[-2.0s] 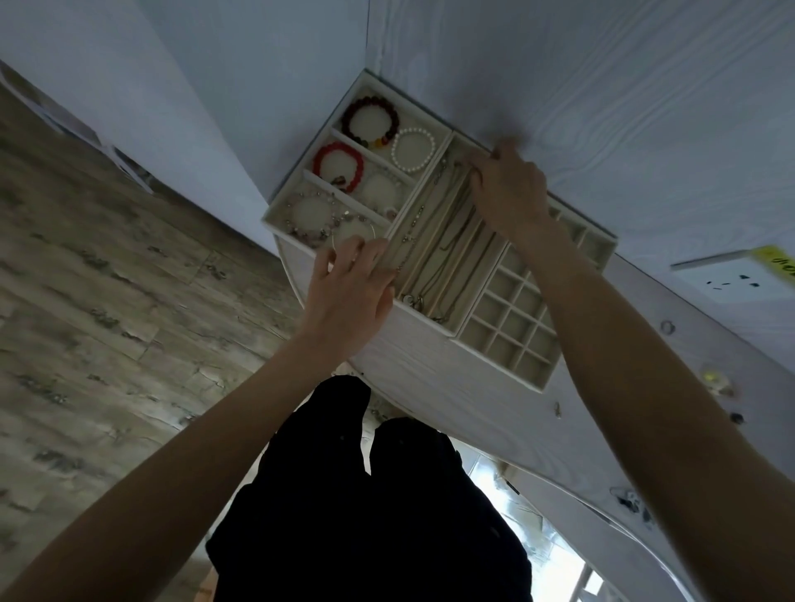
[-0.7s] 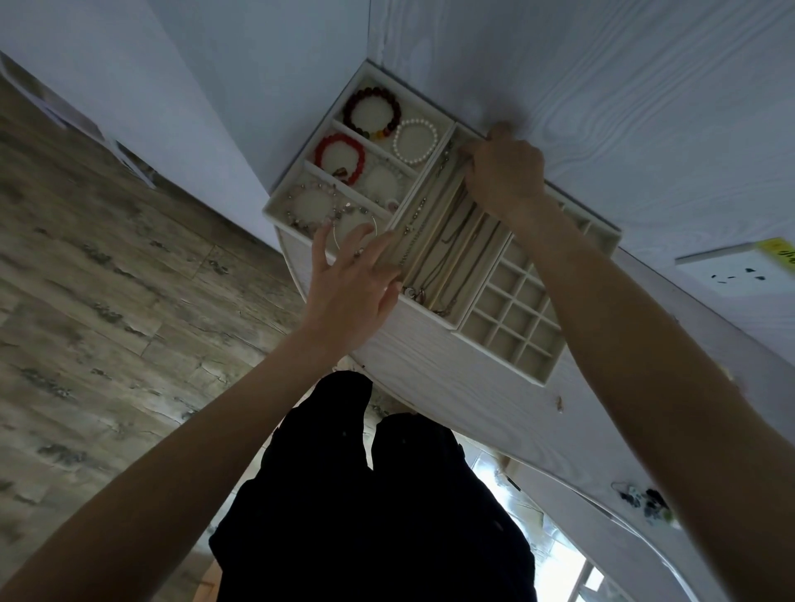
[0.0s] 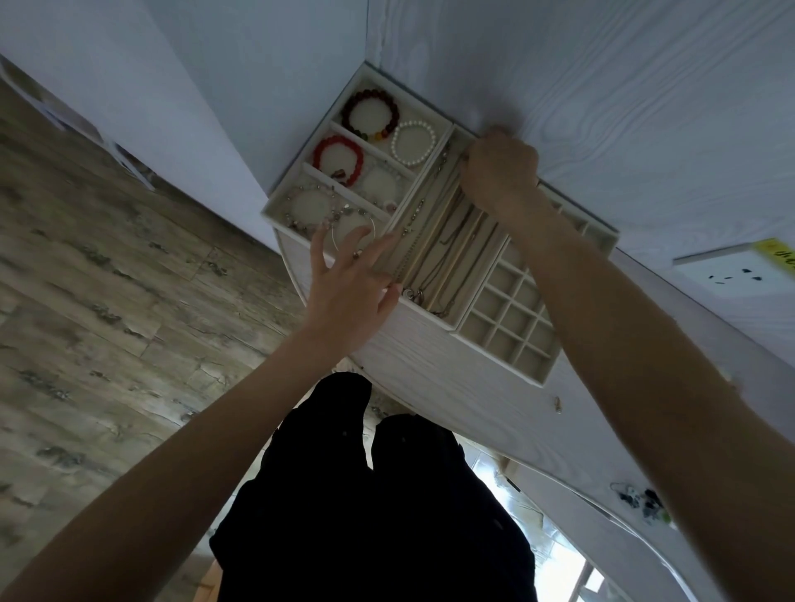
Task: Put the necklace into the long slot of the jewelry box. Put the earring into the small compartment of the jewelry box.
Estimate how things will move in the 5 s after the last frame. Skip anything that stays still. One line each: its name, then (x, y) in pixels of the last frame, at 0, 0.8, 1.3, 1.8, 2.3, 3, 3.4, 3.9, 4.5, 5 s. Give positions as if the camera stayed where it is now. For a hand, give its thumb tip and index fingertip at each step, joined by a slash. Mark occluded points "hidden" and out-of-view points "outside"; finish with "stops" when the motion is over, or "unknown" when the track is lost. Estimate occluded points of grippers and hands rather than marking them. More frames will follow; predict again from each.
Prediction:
black and silver dangling earring: (626, 494) (626, 494) (633, 498) (639, 501) (631, 493) (591, 400) (554, 364) (566, 357) (534, 357) (539, 369)
left hand: (397, 281)/(378, 293) (455, 239)/(460, 246) (603, 431)/(616, 413) (637, 502)/(642, 485) (621, 485)/(624, 471) (554, 376)/(572, 372) (539, 354)/(537, 348) (535, 342)/(540, 341) (518, 341)/(521, 335) (543, 354)/(544, 348)
right hand: (476, 151)/(483, 153) (583, 259)/(575, 252) (649, 488)/(655, 468) (658, 522)/(682, 504) (625, 495)/(636, 482) (588, 394)/(605, 397) (559, 363)/(569, 367) (567, 356)/(577, 362) (539, 359)/(542, 356) (547, 373)/(548, 370)

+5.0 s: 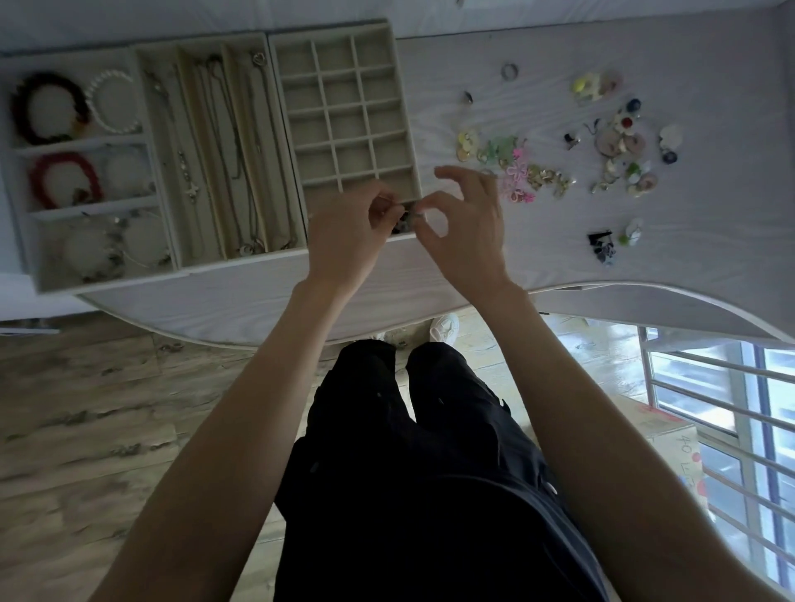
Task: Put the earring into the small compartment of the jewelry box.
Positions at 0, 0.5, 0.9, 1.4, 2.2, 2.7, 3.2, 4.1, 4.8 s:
black bow earring: (601, 246) (601, 246) (601, 246) (601, 246) (601, 246) (604, 244) (572, 225) (420, 204) (402, 215)
left hand: (398, 203)/(399, 197) (383, 215)/(389, 215) (383, 221)/(381, 222) (378, 220)/(378, 212) (452, 216)/(464, 204) (597, 239)/(612, 212) (548, 229)/(558, 215) (417, 213)/(412, 194) (378, 229)/(377, 206)
right hand: (418, 217)/(420, 213) (429, 217)/(417, 221) (431, 225)/(422, 228) (428, 216)/(425, 223) (537, 232)/(517, 219) (603, 249)/(615, 247) (593, 228)/(594, 224) (435, 203)/(438, 199) (449, 212)/(437, 204)

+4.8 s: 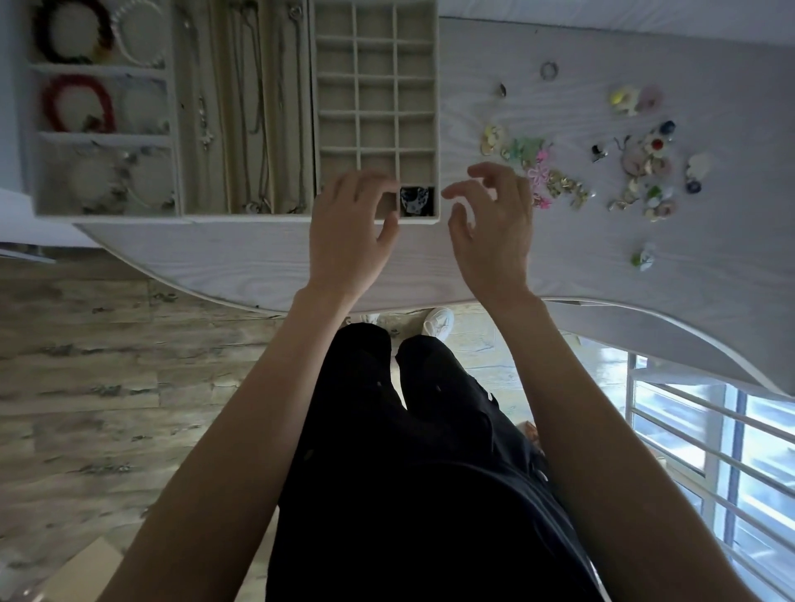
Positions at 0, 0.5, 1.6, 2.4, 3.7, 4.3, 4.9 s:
green and white flower earring: (642, 258) (642, 258) (642, 258) (642, 258) (451, 199) (380, 203) (380, 206)
left hand: (390, 209)/(392, 186) (393, 208)/(395, 197) (394, 202)/(393, 199) (641, 254)/(645, 230) (352, 236)/(344, 212) (350, 204)/(360, 192) (352, 201)/(359, 195)
right hand: (464, 204)/(453, 194) (449, 214)/(434, 187) (453, 207)/(444, 187) (648, 273)/(670, 244) (453, 211)/(433, 187) (412, 216)/(402, 211) (404, 206)/(403, 212)

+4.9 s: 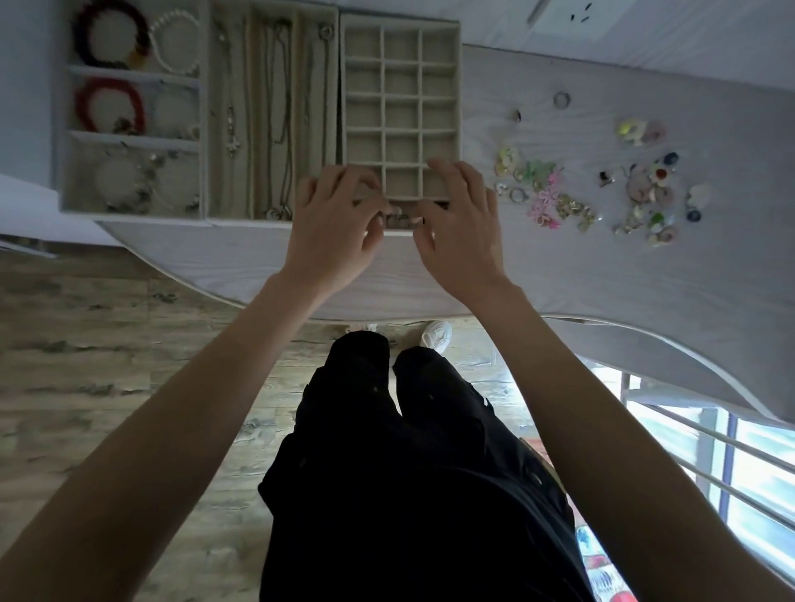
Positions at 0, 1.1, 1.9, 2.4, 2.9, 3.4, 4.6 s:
left hand: (372, 213)/(379, 207) (390, 222)/(385, 225) (406, 225)/(398, 217) (405, 230)/(406, 223) (390, 237)/(392, 217) (397, 225)/(399, 216) (662, 206)/(663, 195)
right hand: (423, 220)/(420, 226) (414, 214)/(418, 211) (441, 213)/(428, 217) (432, 230)/(415, 229) (440, 224)/(425, 214) (452, 215)/(436, 203) (676, 219)/(674, 203)

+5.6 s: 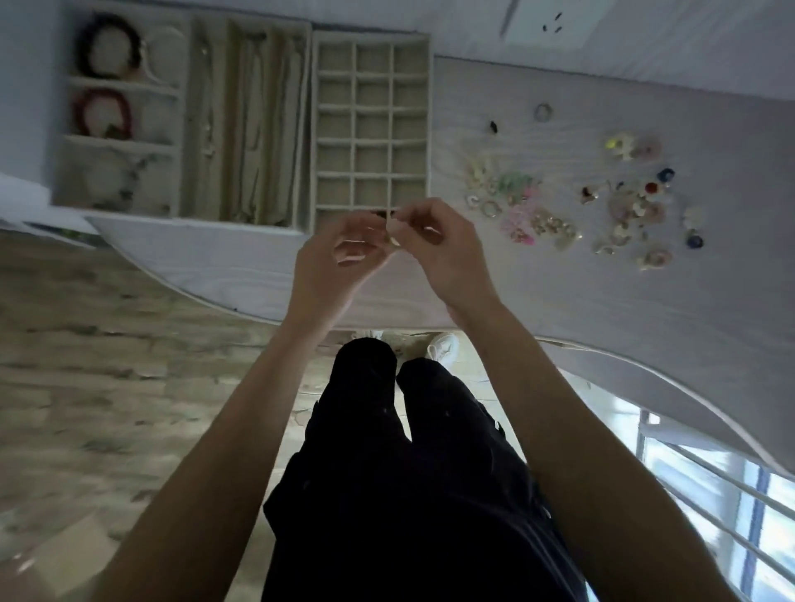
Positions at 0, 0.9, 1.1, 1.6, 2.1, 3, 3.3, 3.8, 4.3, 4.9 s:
green and white flower earring: (393, 236) (361, 219) stops
pink disc earring: (655, 258) (655, 258) (655, 258) (655, 258) (655, 258) (655, 258) (655, 258) (655, 258) (650, 264) (488, 251)
left hand: (398, 251)/(386, 226) (362, 219)/(366, 211) (336, 201)/(348, 191) (337, 231)/(349, 227) (333, 231)/(346, 225) (331, 216)/(346, 213) (476, 228)/(485, 219) (612, 239)/(616, 218) (642, 264)/(641, 240) (477, 253)/(485, 244)
right hand: (392, 230)/(396, 221) (368, 221)/(373, 219) (411, 218)/(402, 215) (374, 249)/(365, 235) (378, 241)/(371, 239) (409, 233)/(398, 219) (528, 246)/(512, 233) (666, 275)/(657, 257) (650, 261)/(655, 251) (494, 260)/(505, 249)

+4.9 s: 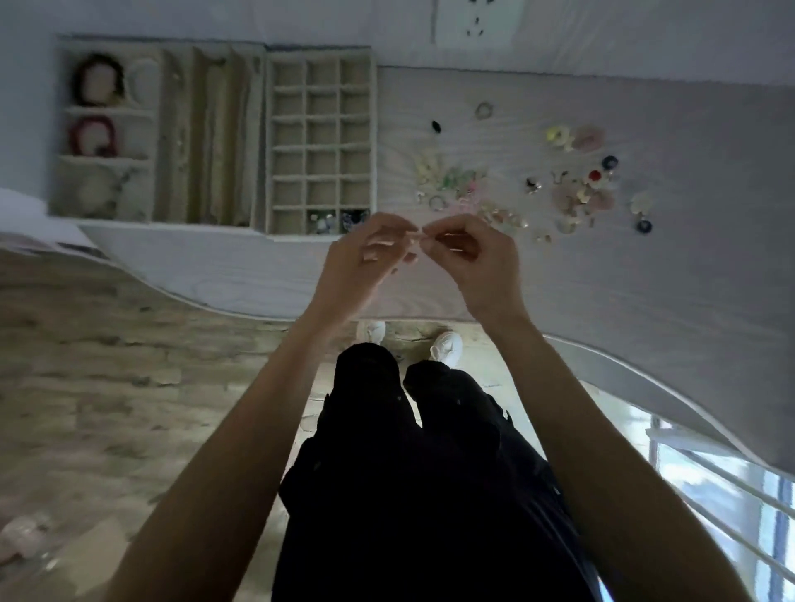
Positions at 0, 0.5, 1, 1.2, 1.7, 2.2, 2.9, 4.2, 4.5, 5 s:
pink disc earring: (416, 237) (291, 217) (280, 220) (279, 222) (289, 222) (279, 219) (284, 221) stops
left hand: (408, 240)/(414, 231) (274, 213)/(271, 213) (244, 225)/(254, 222) (263, 223)/(266, 218) (274, 202)/(277, 198) (255, 215)/(263, 214) (261, 231)/(267, 222) (483, 201)/(498, 194) (563, 191)/(575, 179) (557, 195)/(557, 178)
right hand: (421, 245)/(428, 233) (299, 205)/(297, 203) (317, 212)/(302, 209) (302, 226)/(295, 220) (304, 222)/(304, 220) (290, 214)/(289, 220) (303, 233)/(300, 228) (545, 236)/(533, 224) (626, 224)/(615, 203) (609, 219)/(610, 205)

